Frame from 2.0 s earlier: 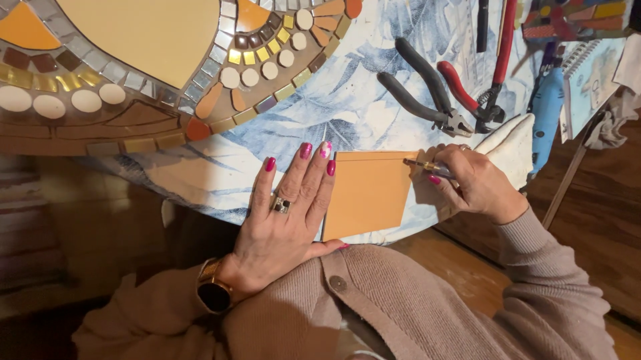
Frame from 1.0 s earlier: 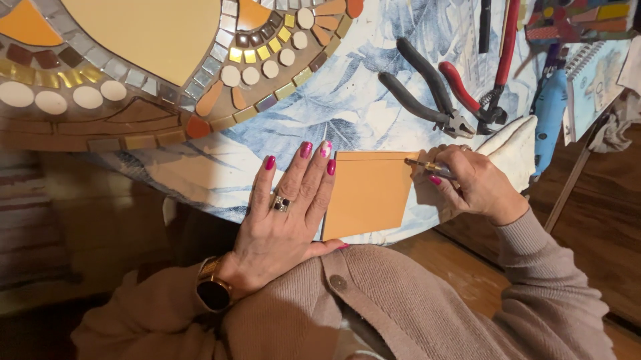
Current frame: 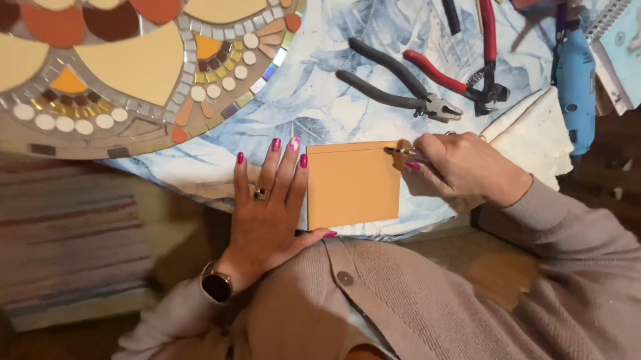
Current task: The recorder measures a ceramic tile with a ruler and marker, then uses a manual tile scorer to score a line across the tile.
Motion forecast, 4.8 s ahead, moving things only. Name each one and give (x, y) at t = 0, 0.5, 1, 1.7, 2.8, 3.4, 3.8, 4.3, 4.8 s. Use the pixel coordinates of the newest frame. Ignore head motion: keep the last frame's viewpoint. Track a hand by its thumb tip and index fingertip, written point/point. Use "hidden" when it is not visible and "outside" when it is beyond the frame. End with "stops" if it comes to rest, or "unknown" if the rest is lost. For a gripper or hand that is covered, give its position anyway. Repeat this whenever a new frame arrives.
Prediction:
tile scorer with translucent handle: (423, 157) (419, 154) (419, 155) (416, 156) (413, 156) (409, 155) (405, 155) (399, 155) (391, 155)
right hand: (419, 163)/(427, 151) (415, 159)/(428, 151) (414, 157)/(425, 150) (413, 162)/(418, 151) (412, 166)/(414, 151) (407, 167)/(410, 152) (402, 166)/(406, 151) (397, 167)/(404, 153) (390, 167)/(395, 153)

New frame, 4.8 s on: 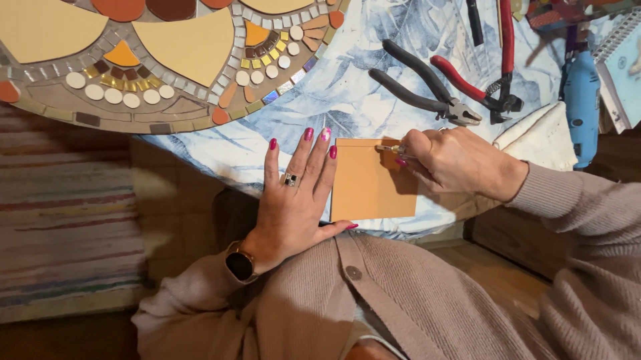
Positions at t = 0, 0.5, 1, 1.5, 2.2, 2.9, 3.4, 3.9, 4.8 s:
orange square ceramic tile: (375, 179) (375, 179) (375, 179) (375, 179) (375, 179) (375, 179) (375, 179) (375, 179) (400, 178)
tile scorer with translucent handle: (413, 151) (400, 154) (393, 154) (376, 156) (363, 164) (357, 160) (489, 207) (546, 221) outside
left hand: (357, 221)/(335, 150) (355, 220)/(331, 144) (355, 221)/(332, 145) (352, 223)/(329, 146) (351, 226)/(329, 146) (350, 224)/(332, 147) (357, 227)/(336, 145) (360, 228)/(343, 143) (394, 233)/(423, 148)
right hand: (411, 162)/(417, 149) (404, 162)/(412, 149) (397, 162)/(408, 150) (388, 160)/(397, 150) (382, 164)/(390, 151) (376, 162)/(384, 149) (456, 152)/(451, 126) (427, 167)/(450, 152) (554, 74)/(602, 49)

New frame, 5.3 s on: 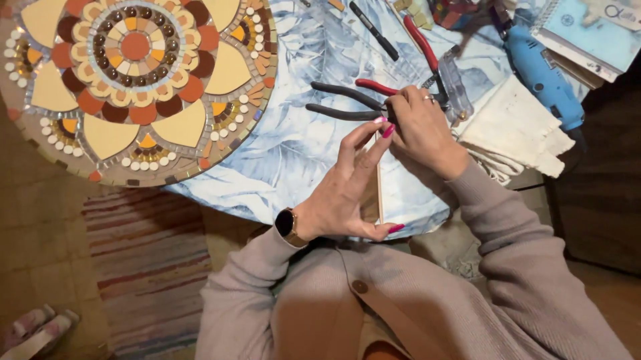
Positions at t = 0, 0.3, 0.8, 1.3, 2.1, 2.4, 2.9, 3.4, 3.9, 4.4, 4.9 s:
orange square ceramic tile: (375, 185) (380, 181) (377, 170) (330, 155) (317, 153) (305, 148) (297, 139) stops
pliers with dark grey handles: (363, 106) (391, 100) (432, 93) (423, 84) (413, 97) (407, 113) (410, 154) (392, 165) (389, 165) stops
left hand: (397, 226)/(393, 135) (403, 222)/(389, 131) (400, 223)/(369, 118) (246, 160)/(318, 90) (232, 143)/(286, 94) (213, 141)/(288, 83) (203, 142)/(278, 78) (198, 154)/(279, 78) (198, 154)/(281, 81) (199, 167)/(284, 83) (209, 158)/(284, 86)
right hand: (385, 122)/(390, 101) (412, 115)/(422, 101) (415, 97)/(420, 69) (393, 104)/(397, 85) (408, 119)/(415, 87) (415, 138)/(413, 127) (433, 185)/(413, 177) (408, 193)/(397, 190) (406, 194)/(396, 189) (398, 191)/(394, 186) (397, 190)/(385, 158)

